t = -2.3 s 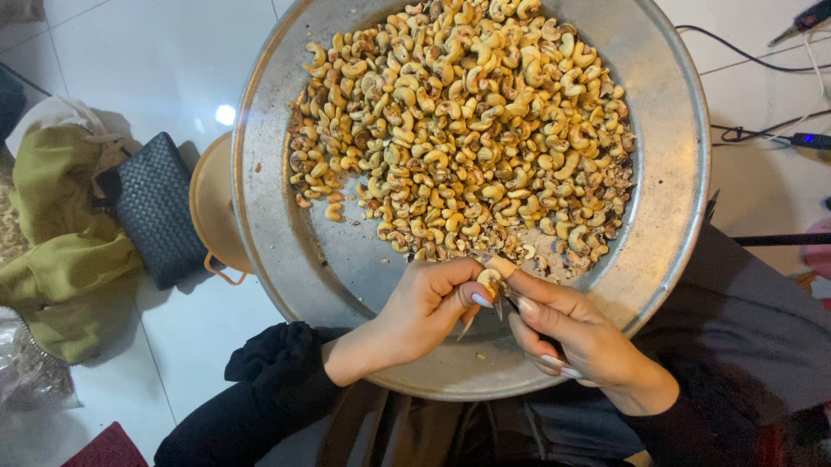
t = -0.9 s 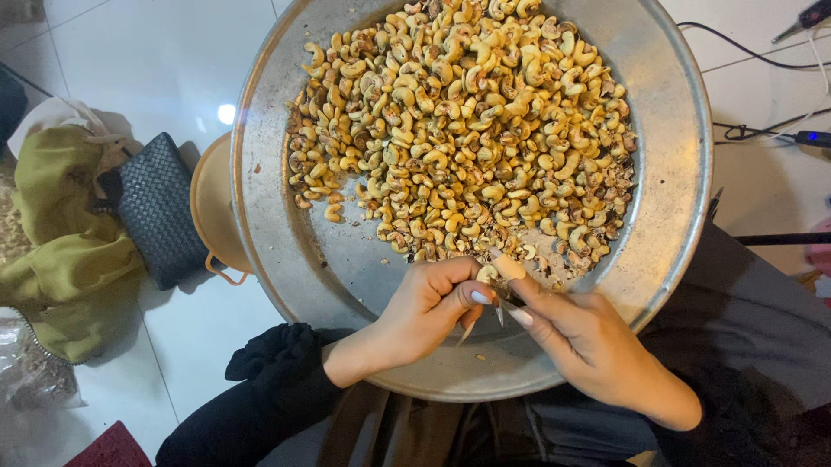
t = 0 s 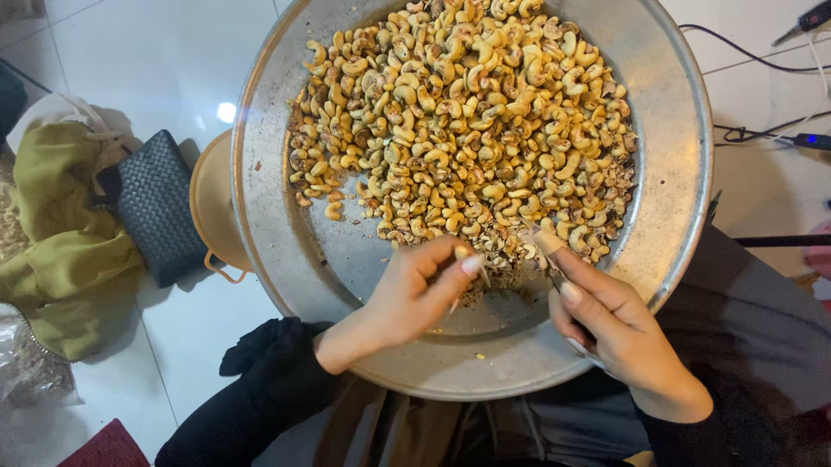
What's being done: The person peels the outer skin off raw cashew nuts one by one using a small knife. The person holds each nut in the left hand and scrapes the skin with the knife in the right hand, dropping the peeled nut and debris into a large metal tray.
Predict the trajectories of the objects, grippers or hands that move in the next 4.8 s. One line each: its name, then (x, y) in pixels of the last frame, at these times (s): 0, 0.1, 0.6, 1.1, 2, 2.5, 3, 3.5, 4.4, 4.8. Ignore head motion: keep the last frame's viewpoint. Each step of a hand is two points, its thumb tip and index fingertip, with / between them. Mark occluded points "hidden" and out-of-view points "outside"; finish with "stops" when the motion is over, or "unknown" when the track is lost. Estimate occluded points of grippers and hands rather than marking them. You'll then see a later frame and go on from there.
small knife: (556, 275) (561, 270) (574, 267) (566, 276) (565, 288) (566, 293) (562, 288) (516, 294) (515, 296) (502, 294)
cashew nut: (462, 253) (442, 248) (437, 256) (432, 262) hidden hidden hidden hidden hidden hidden
cashew nut: hidden hidden hidden (424, 307) (424, 307) (438, 287) (451, 266) (466, 244) (479, 258) (481, 271)
left hand: (479, 264)/(465, 285) (455, 258)/(467, 278) (491, 256)/(482, 231) (459, 225)/(464, 238) (98, 158)/(199, 166) (467, 301)/(463, 263) (469, 264)/(464, 255) (455, 253)/(470, 226) (475, 270)/(488, 237) (469, 267)/(494, 257)
right hand: (566, 295)/(558, 241) (574, 295)/(561, 246) (587, 288)/(570, 236) (580, 300)/(567, 254) (573, 306)/(553, 254) (577, 316)/(564, 270) (575, 309)/(558, 259) (523, 312)/(507, 264) (528, 314)/(517, 255) (513, 304)/(518, 219)

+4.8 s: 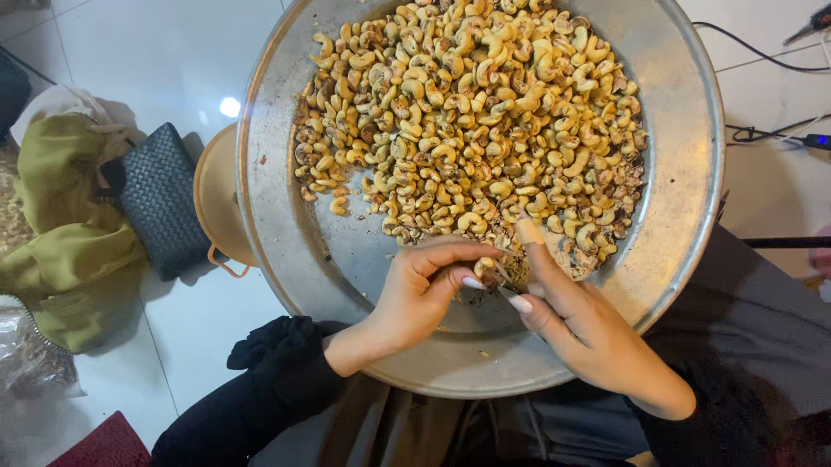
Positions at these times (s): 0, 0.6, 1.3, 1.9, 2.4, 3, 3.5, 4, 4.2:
small knife: (506, 292) (501, 291) (503, 301) (497, 288) (502, 281) (511, 285) (487, 285) (497, 285) (501, 280)
cashew nut: (486, 269) (481, 271) (486, 277) (481, 268) (483, 264) (475, 255) (478, 260) stops
left hand: (473, 264)/(499, 255) (480, 273)/(494, 258) (481, 275)/(500, 267) (478, 274)/(485, 257) (480, 271)/(486, 252) (473, 264)/(487, 243) (475, 270)/(481, 240) (476, 267)/(486, 248) (478, 268)/(491, 251)
right hand: (518, 302)/(523, 217) (517, 298)/(530, 258) (522, 314)/(512, 240) (516, 306)/(499, 265) (524, 298)/(508, 255) (522, 303)/(509, 253) (499, 304)/(488, 250) (510, 304)/(497, 250) (514, 294)/(502, 256)

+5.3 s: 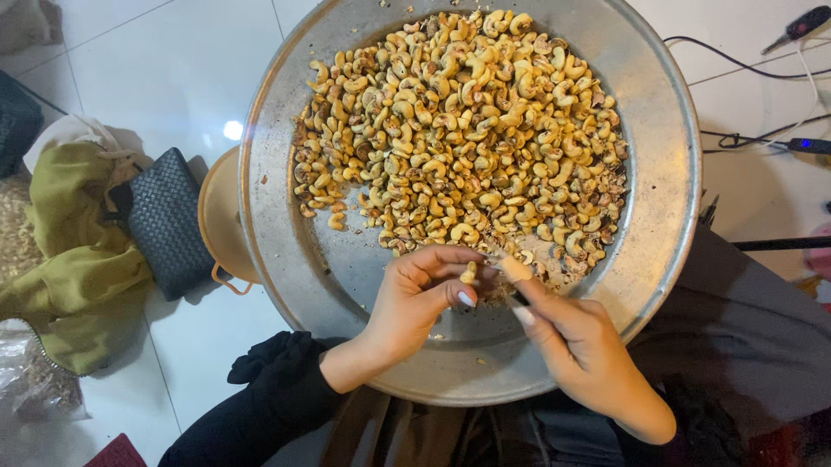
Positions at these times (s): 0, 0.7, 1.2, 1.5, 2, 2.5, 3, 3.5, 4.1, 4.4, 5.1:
small knife: (514, 300) (485, 300) (494, 307) (491, 304) (492, 306) (494, 298) (484, 295) (488, 293) (490, 296) (488, 306) (495, 308)
left hand: (478, 292)/(479, 259) (473, 286)/(468, 274) (476, 294)/(466, 278) (478, 293)/(466, 279) (475, 294)/(466, 280) (476, 292)/(471, 279) (472, 286)/(469, 271) (474, 286)/(471, 273) (478, 284)/(478, 293) (469, 295)/(463, 296) (479, 287)/(464, 288)
right hand: (525, 321)/(511, 277) (505, 318)/(485, 280) (507, 320)/(481, 273) (511, 321)/(490, 285) (508, 319)/(482, 272) (518, 311)/(485, 268) (502, 316)/(485, 276) (509, 308)/(489, 269) (502, 312)/(486, 262) (504, 322)/(485, 280) (512, 322)/(492, 279)

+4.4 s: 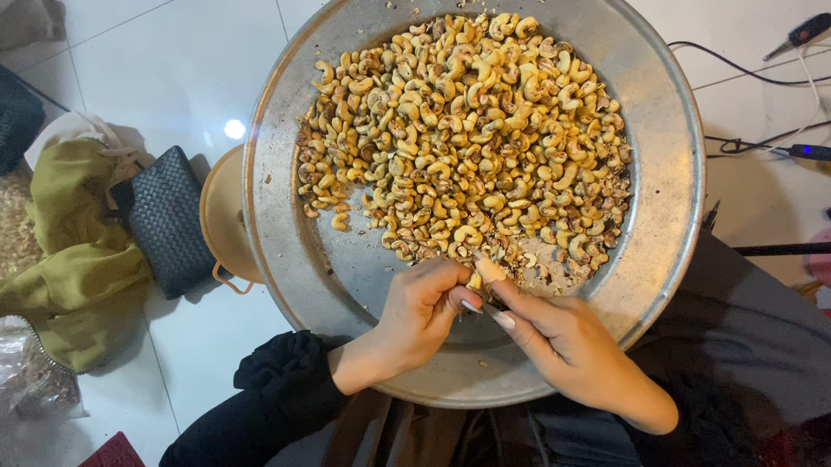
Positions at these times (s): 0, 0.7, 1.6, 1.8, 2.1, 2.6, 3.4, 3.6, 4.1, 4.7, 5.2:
small knife: (491, 307) (498, 310) (499, 304) (516, 294) (497, 315) (482, 312) (485, 300) (492, 307) (488, 310) (483, 316) (486, 302)
cashew nut: (474, 280) (482, 285) (485, 294) (485, 296) (475, 289) stops
left hand: (473, 296)/(467, 297) (483, 288)/(467, 289) (482, 291)/(470, 273) (493, 304)/(474, 302) (469, 302)/(473, 318) (462, 299)/(467, 320) (473, 305)/(473, 315) (468, 299)/(467, 315) (474, 304)/(454, 315) (464, 297)/(468, 319) (469, 298)/(472, 328)
right hand: (507, 323)/(488, 282) (515, 324)/(495, 280) (517, 322)/(496, 285) (528, 310)/(506, 260) (509, 335)/(491, 281) (494, 330)/(479, 279) (493, 324)/(482, 284) (502, 324)/(484, 274) (497, 327)/(484, 277) (494, 330)/(481, 279) (498, 326)/(489, 276)

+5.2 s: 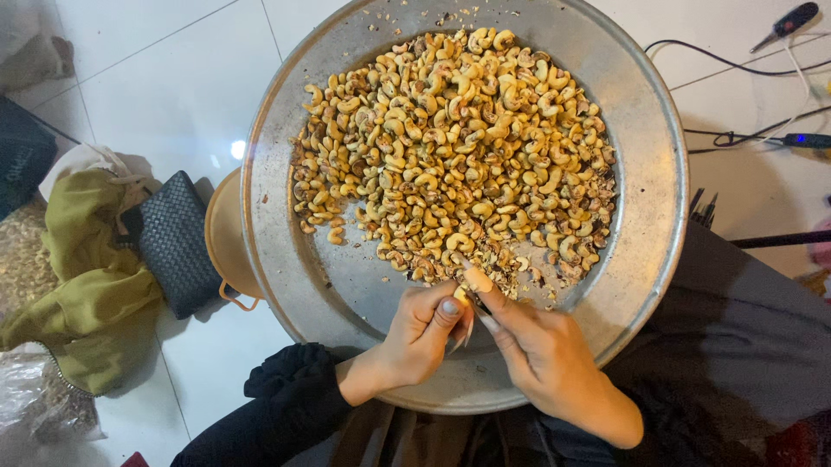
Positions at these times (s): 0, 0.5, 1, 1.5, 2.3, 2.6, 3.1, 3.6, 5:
small knife: (478, 307) (481, 324) (477, 308) (478, 309) (538, 271) (531, 279) (531, 286) (524, 286) (502, 318)
left hand: (456, 304)/(464, 334) (452, 304)/(465, 332) (456, 302)/(463, 330) (458, 305)/(465, 333) (465, 253)/(449, 234) (460, 255)/(450, 232) (461, 247)/(461, 234) (450, 248)/(462, 240) (484, 315)/(483, 293)
right hand: (491, 330)/(479, 282) (490, 337)/(473, 282) (490, 329)/(481, 279) (491, 329)/(478, 285) (546, 292)/(538, 254) (538, 298)/(530, 254) (539, 306)/(529, 273) (532, 307)/(522, 268) (519, 331)/(494, 291)

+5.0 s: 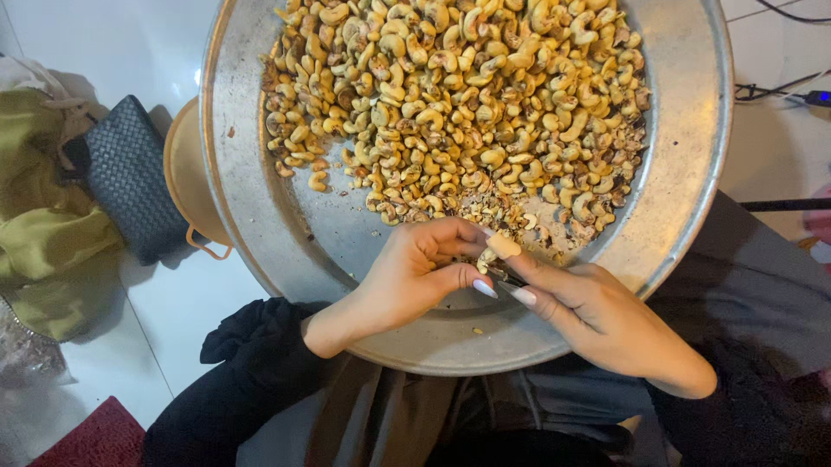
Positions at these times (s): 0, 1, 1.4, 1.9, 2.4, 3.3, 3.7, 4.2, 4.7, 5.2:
small knife: (506, 282) (508, 270) (510, 269) (499, 269) (496, 277) (500, 276) (502, 276) (493, 278) (539, 254) (544, 255)
cashew nut: (486, 262) (486, 255) (483, 258) (476, 253) (473, 260) (478, 261) (477, 263) (472, 262) (433, 222) hidden
left hand: (488, 278)/(488, 253) (491, 274)/(487, 246) (491, 277)/(483, 256) (490, 276)/(485, 236) (488, 279)/(473, 252) (489, 281)/(478, 252) (491, 283)/(474, 255) (485, 278)/(469, 252) (446, 236)/(461, 224) (463, 227)/(461, 213)
right hand: (526, 297)/(499, 252) (525, 290)/(509, 247) (531, 283)/(500, 243) (531, 291)/(503, 251) (518, 299)/(489, 251) (524, 289)/(495, 250) (529, 288)/(492, 246) (517, 297)/(487, 252) (552, 276)/(536, 236) (557, 276)/(543, 226)

